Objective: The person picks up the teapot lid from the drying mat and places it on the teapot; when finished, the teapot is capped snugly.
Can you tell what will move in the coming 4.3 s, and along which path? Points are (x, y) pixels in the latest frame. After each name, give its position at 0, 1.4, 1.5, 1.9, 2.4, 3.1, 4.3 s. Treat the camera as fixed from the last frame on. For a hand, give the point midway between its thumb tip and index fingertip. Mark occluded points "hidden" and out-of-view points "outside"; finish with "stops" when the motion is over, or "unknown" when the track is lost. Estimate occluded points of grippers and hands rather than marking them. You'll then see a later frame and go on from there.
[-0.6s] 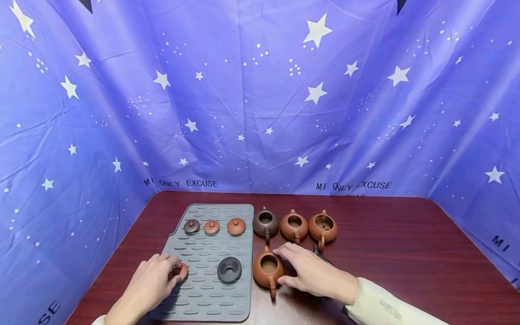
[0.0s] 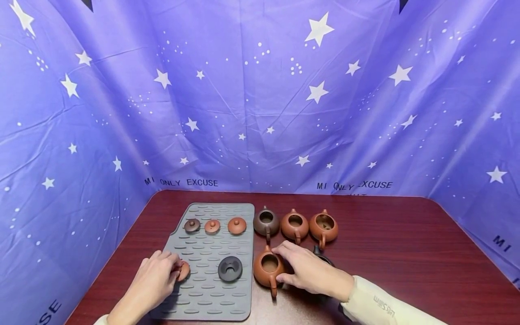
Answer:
orange-brown clay teapot lid: (180, 270) (266, 260) stops
left hand: (180, 275) (267, 262) (269, 262) (273, 263) (260, 261) (231, 268) (232, 270)
right hand: (277, 267) (279, 267) (279, 267) (279, 268) (285, 261) (324, 270) (330, 273)

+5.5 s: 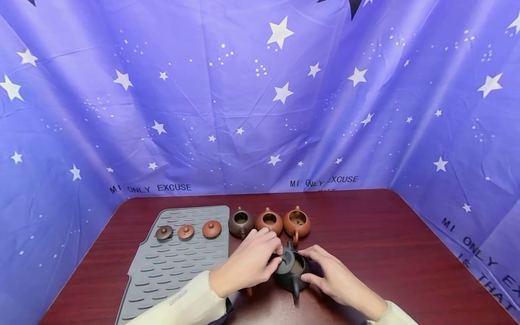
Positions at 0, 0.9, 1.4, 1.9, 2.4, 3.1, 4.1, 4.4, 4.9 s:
dark brown teapot lid: (164, 233) (164, 233) (164, 233) (164, 233) (164, 233) (164, 232) (174, 224) (209, 218) (240, 218)
left hand: (284, 259) (293, 262) (274, 251) (208, 237) (177, 237) (163, 231) (177, 225) (211, 219) (243, 215)
right hand: (303, 267) (300, 266) (300, 264) (280, 235) (259, 225) (247, 221) stops

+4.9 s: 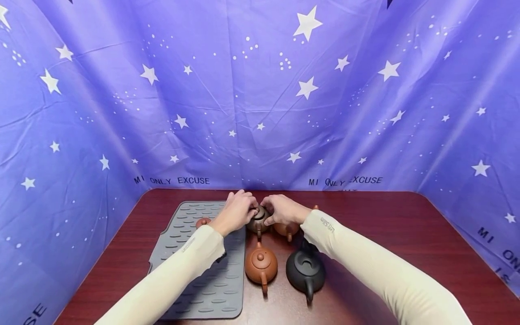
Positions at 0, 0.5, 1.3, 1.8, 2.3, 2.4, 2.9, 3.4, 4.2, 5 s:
small orange clay teapot lid: (203, 223) (203, 223) (203, 223) (205, 224) (206, 221) (208, 219) (253, 208) (287, 216) stops
left hand: (260, 212) (261, 213) (212, 216) (209, 226) (210, 222) (213, 219) (256, 208) (291, 214) (287, 212) (228, 222)
right hand: (266, 218) (267, 217) (297, 209) (297, 218) (296, 218) (296, 218) (296, 219) (296, 219) (295, 219) (323, 213)

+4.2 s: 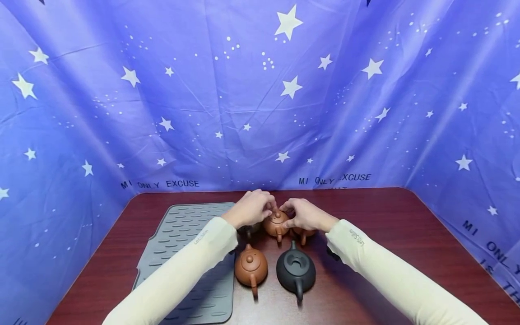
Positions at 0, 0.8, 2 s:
left hand: (276, 212) (218, 225) (223, 223)
right hand: (285, 219) (312, 212) (313, 220)

